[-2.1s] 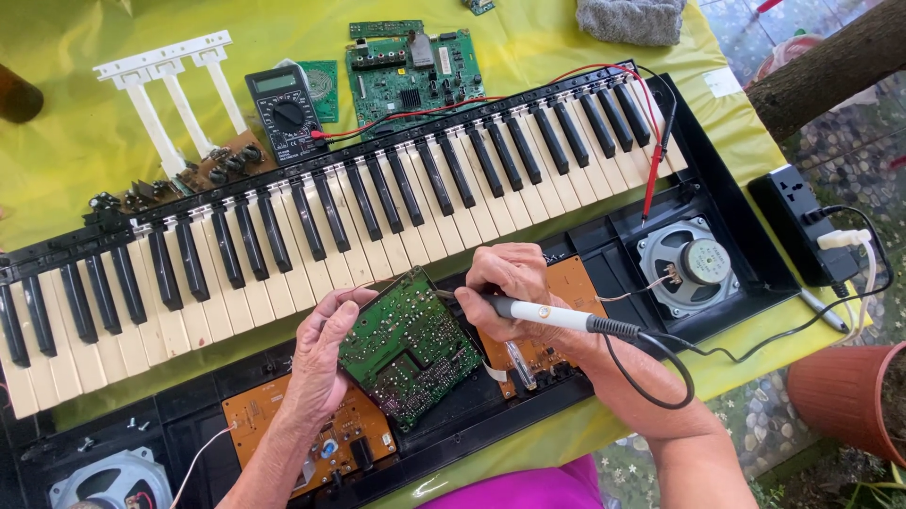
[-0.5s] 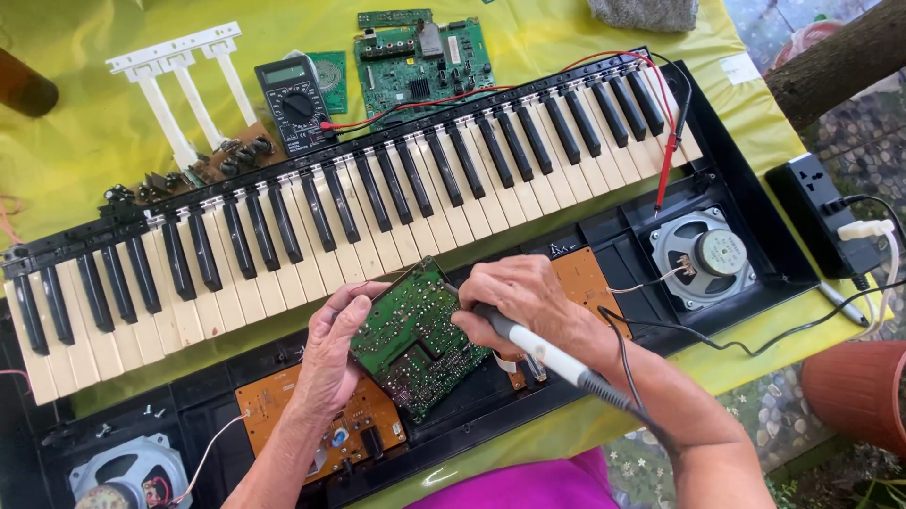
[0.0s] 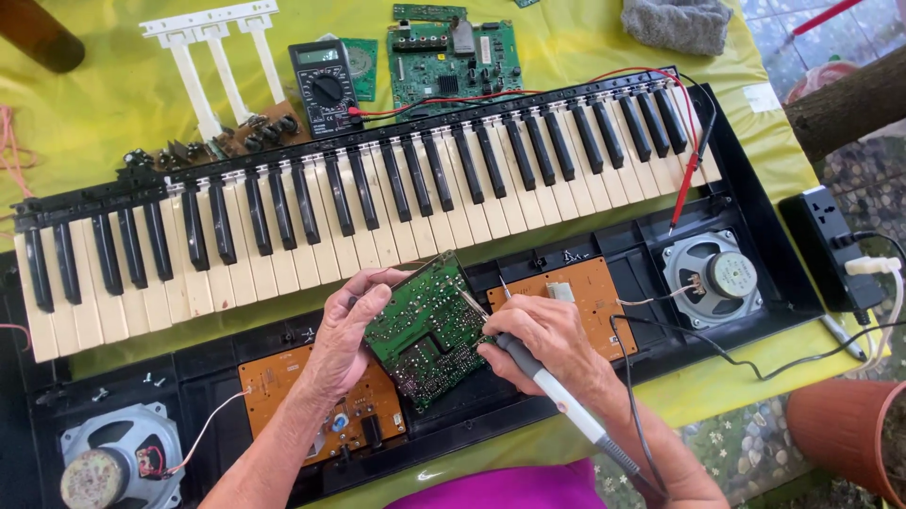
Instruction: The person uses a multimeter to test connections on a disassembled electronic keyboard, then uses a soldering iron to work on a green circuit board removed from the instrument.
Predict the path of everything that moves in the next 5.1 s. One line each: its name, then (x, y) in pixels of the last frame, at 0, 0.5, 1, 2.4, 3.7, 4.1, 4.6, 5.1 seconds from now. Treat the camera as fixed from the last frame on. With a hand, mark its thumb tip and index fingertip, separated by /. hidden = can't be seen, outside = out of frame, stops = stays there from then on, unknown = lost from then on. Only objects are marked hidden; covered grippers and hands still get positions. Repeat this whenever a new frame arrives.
white and gray soldering iron: (546, 382) (536, 378) (535, 376) (535, 383) (533, 387) (532, 388) (529, 388) (513, 390)
right hand: (483, 341)/(485, 331) (474, 344)/(478, 334) (477, 339)/(480, 331) (473, 348)/(478, 341) (473, 352)/(478, 347) (472, 354)/(476, 348) (469, 355)/(472, 350) (458, 378)/(464, 341)

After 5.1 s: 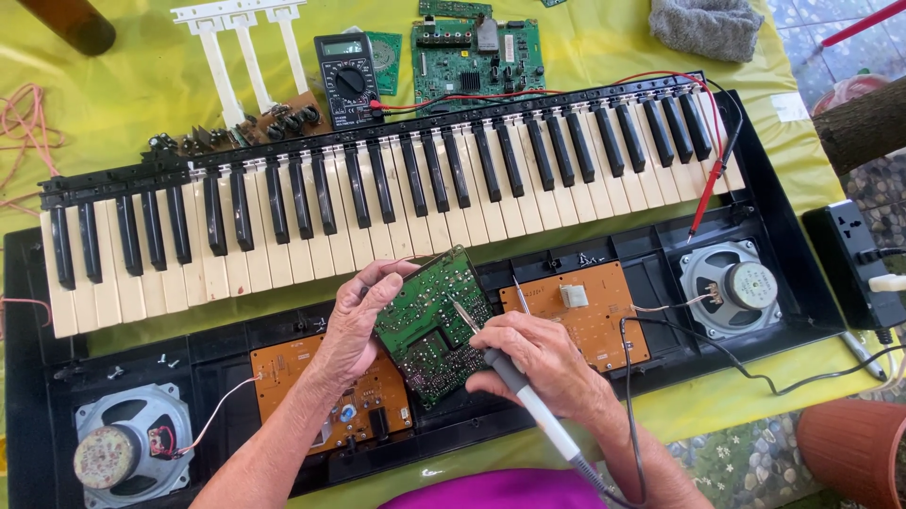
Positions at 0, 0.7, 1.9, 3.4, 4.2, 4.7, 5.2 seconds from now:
white and gray soldering iron: (524, 392) (532, 390) (537, 388) (540, 380) stops
left hand: (398, 275)/(410, 267) (397, 279)/(410, 273) (382, 308)/(392, 271) (388, 316)/(395, 269) (369, 278)/(396, 264) (371, 261)/(400, 252) (361, 257)/(397, 256)
right hand: (468, 377)/(476, 340) (483, 368)/(479, 342) (494, 360)/(496, 346) (495, 359)/(504, 338) stops

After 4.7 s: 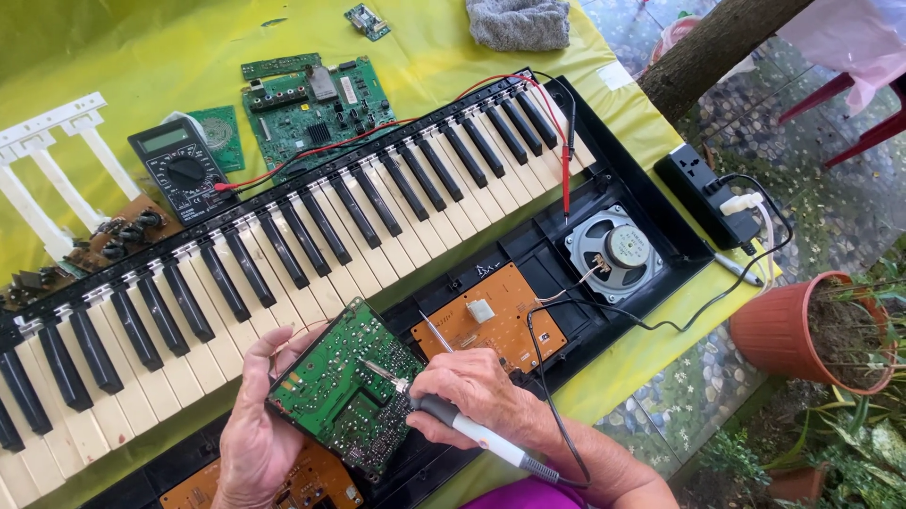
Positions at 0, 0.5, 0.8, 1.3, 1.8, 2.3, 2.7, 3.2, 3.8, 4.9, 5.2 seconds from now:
left hand: (259, 357)/(291, 333) (244, 360)/(290, 338) (268, 381)/(296, 344) (261, 385)/(310, 330) (261, 386)/(311, 340) (246, 376)/(310, 331) (264, 372)/(298, 325) (262, 369)/(304, 331) stops
right hand: (407, 418)/(417, 394) (403, 415)/(415, 391) (406, 415)/(417, 391) (409, 413)/(420, 390) (406, 413)/(415, 393) (413, 421)/(407, 399) (418, 440)/(412, 400) (420, 431)/(422, 398) (418, 429)/(419, 398) stops

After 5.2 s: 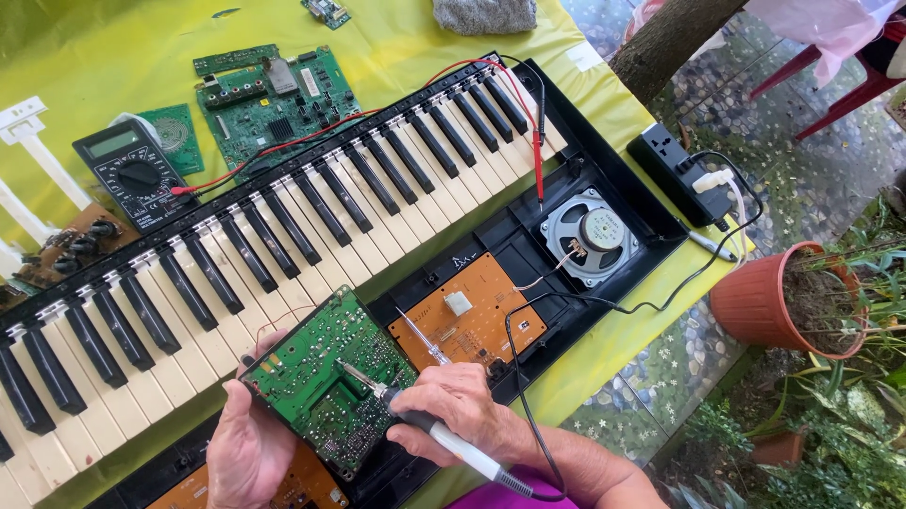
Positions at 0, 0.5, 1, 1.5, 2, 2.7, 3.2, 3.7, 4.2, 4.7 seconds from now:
white and gray soldering iron: (433, 427) (426, 426) (437, 435) (437, 414) (438, 420) (445, 421) (446, 426) (452, 430) stops
right hand: (388, 432)/(396, 405) (384, 444)/(387, 397) (396, 433)/(388, 408) (404, 422)/(395, 393) (405, 429)/(393, 394) (406, 418)/(404, 380) (405, 423)/(406, 393) (412, 420)/(409, 394) (412, 424)/(410, 399) (415, 427)/(412, 401)

